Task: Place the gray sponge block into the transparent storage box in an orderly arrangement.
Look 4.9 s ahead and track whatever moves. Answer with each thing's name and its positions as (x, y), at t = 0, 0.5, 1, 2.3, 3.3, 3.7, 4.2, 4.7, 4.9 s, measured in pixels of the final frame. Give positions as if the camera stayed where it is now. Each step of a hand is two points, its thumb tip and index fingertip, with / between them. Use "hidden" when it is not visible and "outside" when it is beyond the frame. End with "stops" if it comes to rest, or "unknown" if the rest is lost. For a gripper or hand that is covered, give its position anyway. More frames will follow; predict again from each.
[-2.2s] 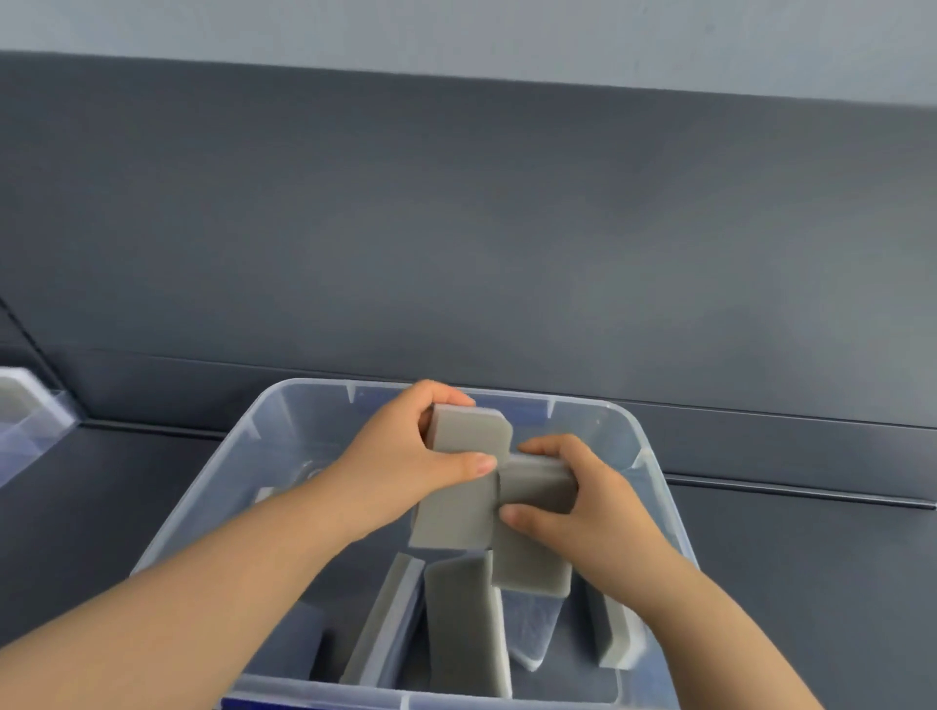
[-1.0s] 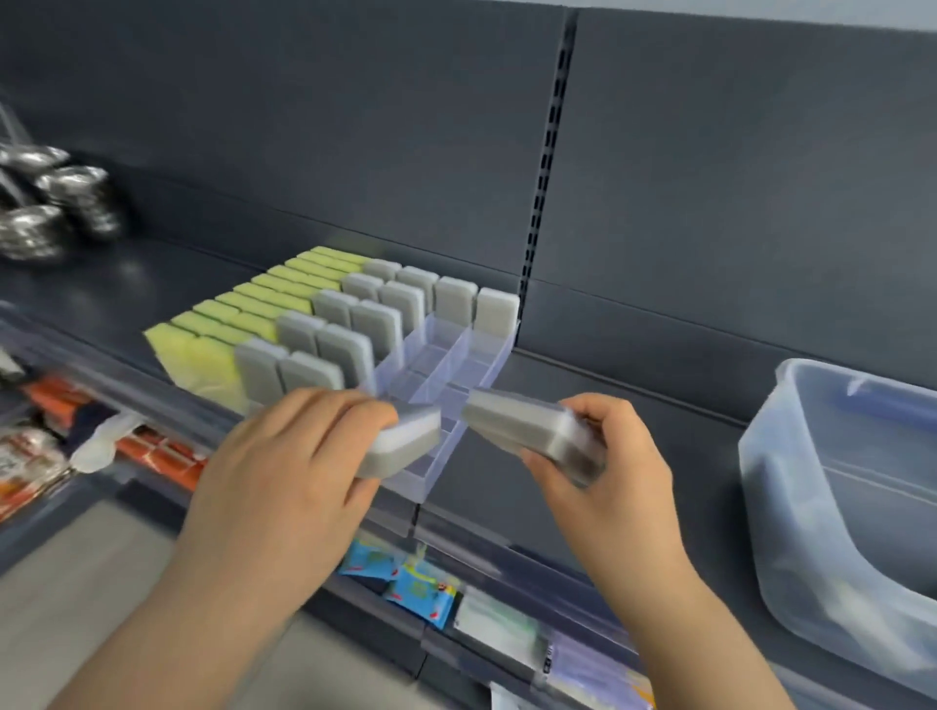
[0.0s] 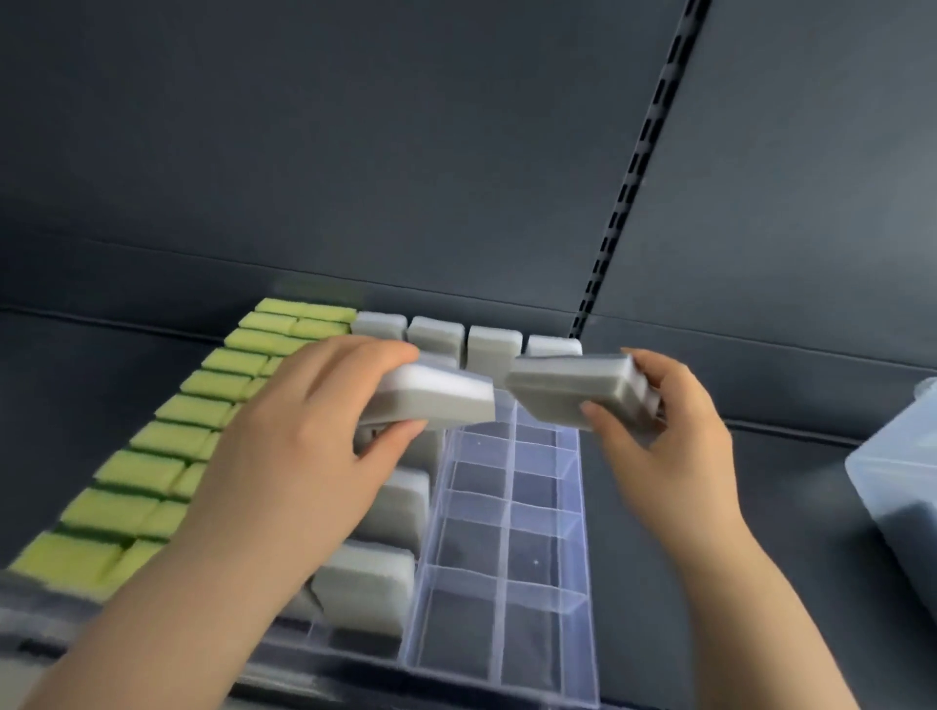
gray sponge block: (427, 397) (369, 371) (400, 351) (514, 365) (504, 404) (504, 405) (489, 398) stops
gray sponge block: (578, 391) (556, 390) (551, 392) (543, 413) stops
left hand: (409, 427)/(403, 358) (361, 399)/(366, 329) (385, 376)/(388, 307) (517, 349)/(536, 305) (490, 393)/(510, 364) (493, 399)/(508, 371) (485, 384)/(485, 352) outside/(299, 649) outside
right hand: (587, 407)/(620, 358) (573, 406)/(593, 340) (562, 387)/(556, 342) (570, 433)/(552, 399) (566, 432)/(548, 402) (569, 433)/(549, 406) (580, 405)/(581, 375) outside/(382, 651) outside

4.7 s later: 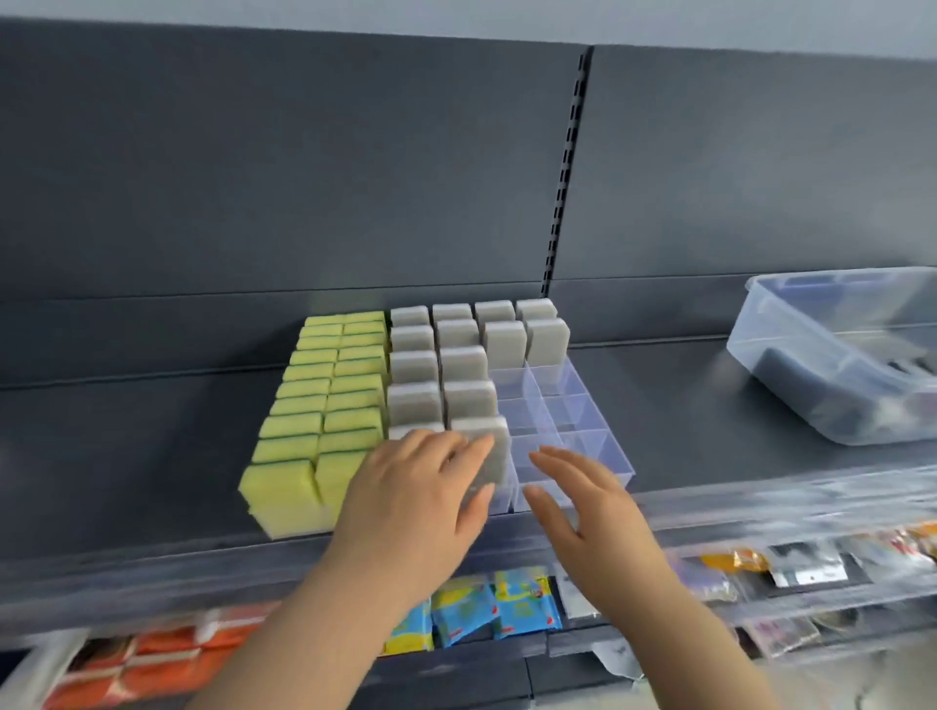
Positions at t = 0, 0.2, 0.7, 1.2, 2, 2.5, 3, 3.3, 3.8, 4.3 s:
left hand: (484, 488)/(481, 449) (480, 618)/(480, 578) (757, 621)/(736, 565) outside outside outside outside/(901, 304) outside (930, 367)/(902, 347) outside/(918, 298)
right hand: (526, 485)/(524, 443) (532, 623)/(536, 596) (910, 709)/(872, 621) outside outside outside/(895, 355) outside outside outside outside

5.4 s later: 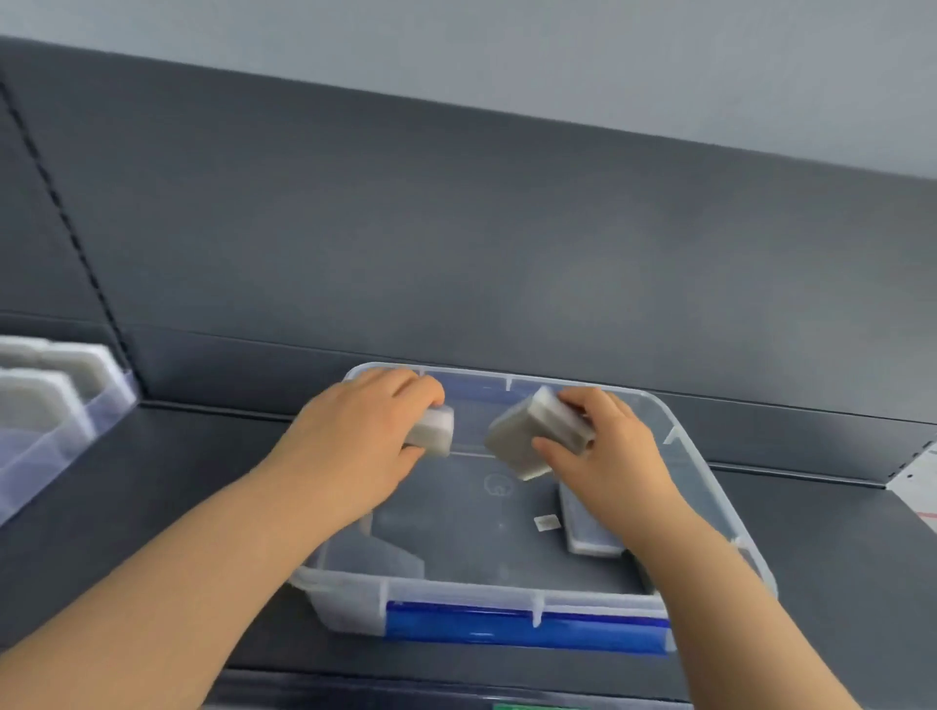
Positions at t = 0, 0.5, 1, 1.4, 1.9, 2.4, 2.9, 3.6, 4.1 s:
gray sponge block: (429, 430) outside outside outside outside outside outside outside outside
gray sponge block: (536, 433) outside outside outside outside outside outside outside outside
left hand: (418, 455)/(435, 410) outside outside outside outside outside outside outside outside
right hand: (539, 436)/(550, 391) outside/(43, 541) outside outside outside outside outside outside outside

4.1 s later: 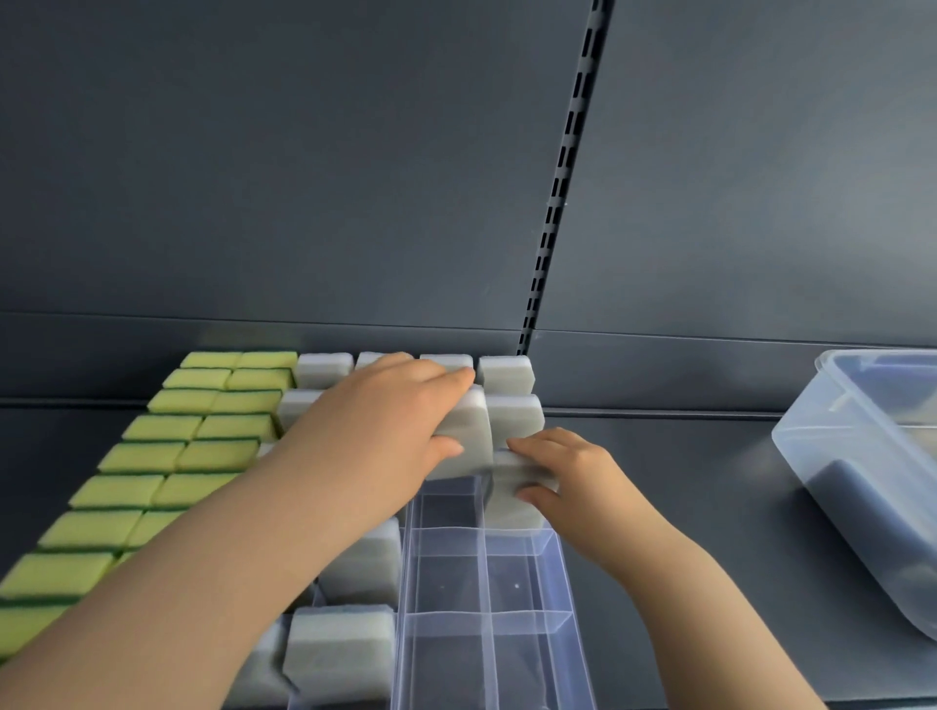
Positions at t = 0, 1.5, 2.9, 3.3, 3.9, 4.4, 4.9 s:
gray sponge block: (460, 433) (462, 484) (443, 487) (443, 487) (443, 487) hidden hidden
left hand: (475, 425)/(488, 337) (463, 474)/(474, 426) outside outside outside outside outside
right hand: (518, 477)/(503, 429) (520, 479)/(505, 432) outside/(369, 699) outside outside outside outside

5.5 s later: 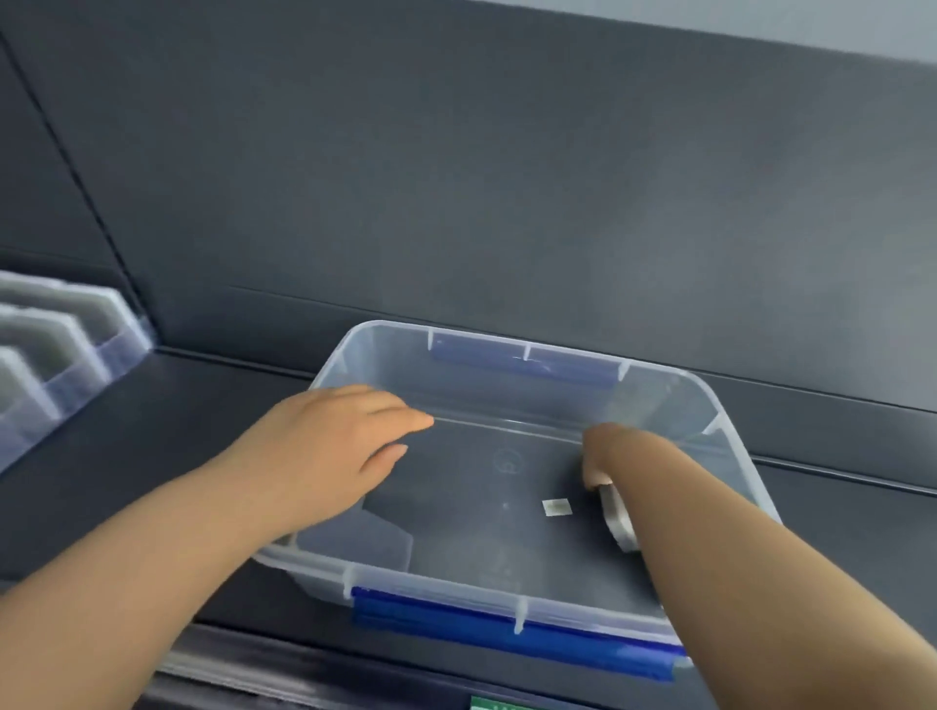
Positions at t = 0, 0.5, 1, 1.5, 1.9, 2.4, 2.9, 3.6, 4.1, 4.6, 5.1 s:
gray sponge block: (363, 539) (385, 550) (514, 439) (511, 434) (536, 396) (551, 400) (525, 440) (550, 456) outside outside outside
gray sponge block: (618, 512) (562, 430) (602, 447) (586, 456) (619, 433) (637, 384) (617, 413) (634, 458) (301, 423) outside outside
left hand: (403, 444)/(429, 429) (376, 562)/(407, 525) (505, 437)/(513, 395) (516, 439)/(521, 410) (509, 396)/(513, 350) (532, 431)/(535, 366) (543, 425)/(552, 363) (518, 437)/(529, 387) outside/(19, 332) outside outside
right hand: (585, 481)/(593, 461) (553, 417)/(552, 361) (613, 427)/(625, 385) (593, 443)/(598, 404) (648, 413)/(662, 387) (658, 374)/(677, 341) (631, 402)/(642, 342) (641, 448)/(640, 397) (333, 419)/(348, 335) outside outside

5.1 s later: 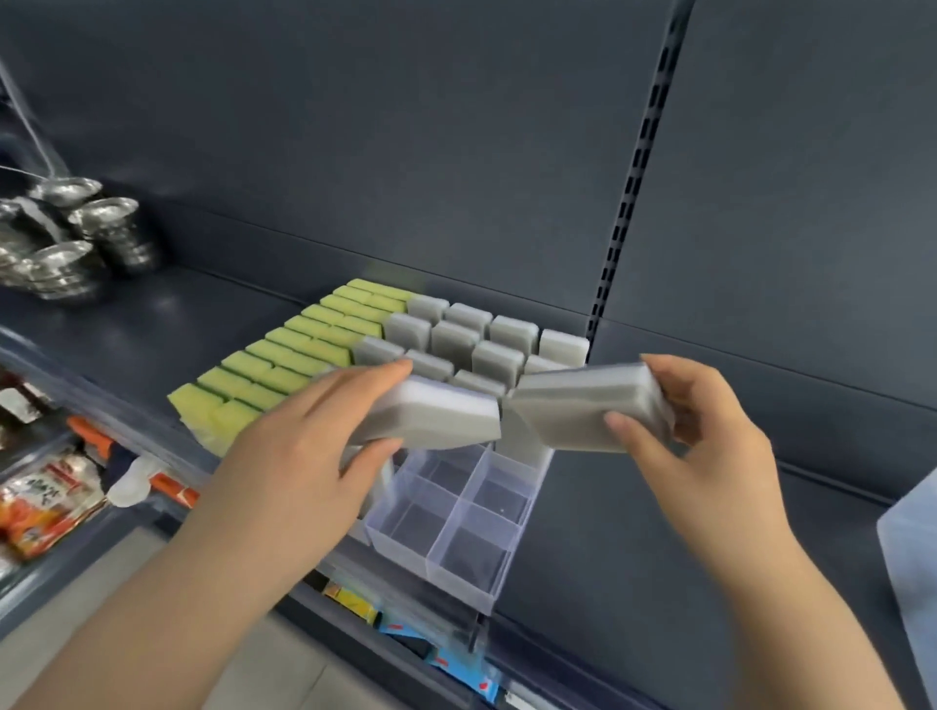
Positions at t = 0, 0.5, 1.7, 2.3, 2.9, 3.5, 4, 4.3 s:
gray sponge block: (430, 414) (409, 354) (440, 420) (451, 456) (453, 456) (455, 456) (449, 446) (436, 448)
gray sponge block: (589, 408) (532, 360) (560, 443) (545, 436) (510, 461) (499, 477) (498, 468) (495, 469)
left hand: (390, 448)/(403, 366) (376, 378)/(388, 308) (446, 395)/(493, 364) (439, 423)/(476, 408) (442, 429)/(472, 412) (444, 428)/(473, 412) (460, 431)/(490, 388) (438, 408)/(469, 374)
right hand: (608, 419)/(632, 371) (548, 371)/(552, 323) (569, 467)/(593, 409) (553, 454)/(567, 394) (513, 464)/(517, 414) (493, 455)/(488, 412) (485, 446)/(494, 389) (489, 462)/(511, 436)

